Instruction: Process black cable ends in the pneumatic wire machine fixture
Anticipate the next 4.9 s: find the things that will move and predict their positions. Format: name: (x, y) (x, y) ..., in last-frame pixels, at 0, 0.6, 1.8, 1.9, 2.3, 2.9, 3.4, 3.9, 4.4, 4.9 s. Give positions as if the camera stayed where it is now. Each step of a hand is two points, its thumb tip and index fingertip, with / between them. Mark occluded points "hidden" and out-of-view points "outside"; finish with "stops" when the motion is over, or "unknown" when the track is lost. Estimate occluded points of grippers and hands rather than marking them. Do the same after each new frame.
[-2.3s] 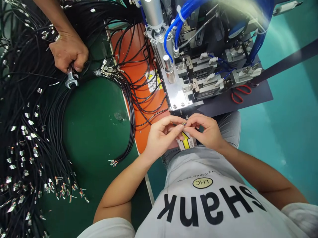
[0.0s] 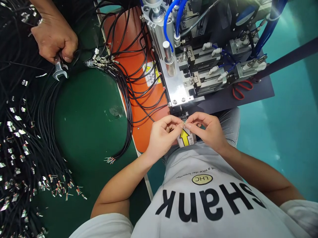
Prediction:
left hand: (189, 125)/(184, 126) (188, 124)/(184, 127) (179, 119)/(182, 115) (178, 118)/(182, 114) (178, 117)/(184, 114) (177, 118)/(185, 113) (177, 119)/(185, 113) stops
right hand: (186, 125)/(187, 126) (191, 122)/(187, 121) (190, 112)/(190, 113) (189, 111)/(190, 112) (189, 110)/(190, 113) (189, 110)/(191, 113) (189, 110)/(191, 113) (189, 110)/(191, 114) (189, 109)/(191, 112) (188, 109)/(189, 111)

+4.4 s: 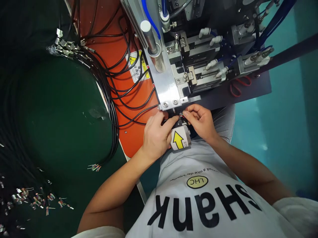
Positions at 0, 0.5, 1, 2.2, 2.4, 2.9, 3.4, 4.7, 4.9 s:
black cable with stripped end: (122, 114) (117, 115) (127, 114) (141, 111) (141, 110) (142, 111) (139, 112) (121, 142) (121, 142)
right hand: (183, 112)/(185, 115) (182, 112)/(183, 113) (185, 112)/(186, 116) (185, 114)/(186, 116) (186, 113)/(186, 116) (183, 111)/(186, 114) (184, 114)/(186, 116) (191, 114)/(187, 116) (186, 114)/(187, 118)

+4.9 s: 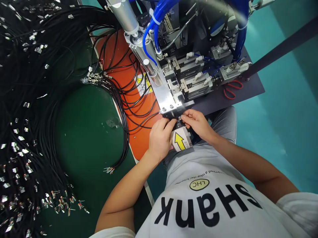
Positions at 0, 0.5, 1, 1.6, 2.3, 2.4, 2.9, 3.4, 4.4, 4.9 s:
black cable with stripped end: (133, 121) (130, 123) (141, 133) stops
black cable with stripped end: hidden hidden hidden hidden hidden hidden (126, 132) (119, 143) (129, 133) (129, 134)
small curved bundle of black cables: (123, 114) (123, 114) (122, 110) (126, 113) (129, 125) stops
left hand: (172, 128)/(176, 120) (171, 131)/(175, 124) (125, 154)/(124, 153) (130, 158)/(140, 153) (119, 163)/(121, 161) (112, 165)/(113, 159) (124, 172)/(130, 169) (148, 172)/(159, 162) (173, 151)/(169, 145) (181, 151)/(181, 141)
right hand: (181, 116)/(184, 119) (183, 117)/(184, 121) (193, 127)/(192, 127) (189, 146)/(189, 147) (173, 165)/(176, 166) (171, 168)/(174, 170) (169, 173)/(173, 176) (172, 168)/(161, 162) (185, 153)/(181, 140) (183, 143)/(181, 143)

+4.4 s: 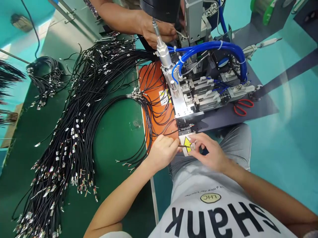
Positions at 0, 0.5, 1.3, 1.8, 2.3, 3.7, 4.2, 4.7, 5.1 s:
black cable with stripped end: (152, 127) (153, 126) (156, 123) stops
left hand: (182, 148)/(179, 143) (188, 146)/(189, 138) (189, 142)/(192, 143) (189, 140)/(189, 142) (188, 141)/(189, 139) (189, 142)/(191, 142) (186, 137)/(188, 137) (187, 138)/(187, 136) (188, 139)/(187, 135)
right hand: (192, 151)/(189, 138) (190, 140)/(189, 140) (196, 136)/(196, 142) (190, 145)/(192, 146) (191, 138)/(193, 139) (197, 138)/(196, 140) (190, 138)/(191, 141) (191, 138)/(191, 141) (192, 137)/(192, 138)

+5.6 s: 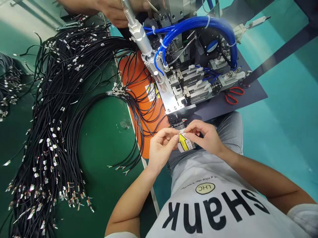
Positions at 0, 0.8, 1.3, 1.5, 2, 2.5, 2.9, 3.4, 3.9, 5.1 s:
black cable with stripped end: (144, 122) (144, 124) (144, 123) (144, 123) (143, 123) (141, 124) (140, 124) (140, 125) (139, 127) (143, 132)
left hand: (179, 137)/(178, 134) (180, 138)/(179, 136) (181, 137)/(179, 139) (180, 138)/(179, 138) (179, 139)/(179, 139) (178, 138)/(177, 139) (176, 137)/(174, 140) (176, 139)/(174, 140) (173, 145)/(174, 146) (163, 142)/(166, 129)
right hand: (185, 135)/(185, 135) (181, 137)/(184, 141) (182, 141)/(184, 144) (184, 139)/(184, 141) (182, 137)/(183, 140) (182, 138)/(182, 141) (180, 140)/(180, 142) (177, 138)/(176, 137) (177, 140)/(178, 143) (181, 121)/(184, 123)

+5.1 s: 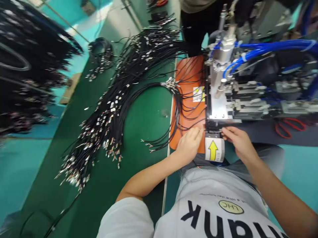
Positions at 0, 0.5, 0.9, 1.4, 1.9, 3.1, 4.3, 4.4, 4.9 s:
black cable with stripped end: (179, 126) (179, 126) (179, 126) (179, 126) (179, 126) (193, 119) (180, 120) stops
left hand: (197, 141)/(204, 131) (154, 153)/(156, 150) (172, 142)/(179, 135) (195, 139)/(205, 131) (200, 130)/(205, 119) (215, 148)/(216, 148) (216, 140)/(216, 137) (219, 138)/(217, 138) (219, 136)/(218, 134)
right hand: (221, 129)/(221, 132) (230, 138)/(230, 138) (226, 142)/(227, 144) (237, 150)/(235, 151) (232, 150)/(231, 153) (238, 145)/(237, 147) (222, 137)/(220, 136) (228, 136)/(224, 134) (220, 135)/(220, 137)

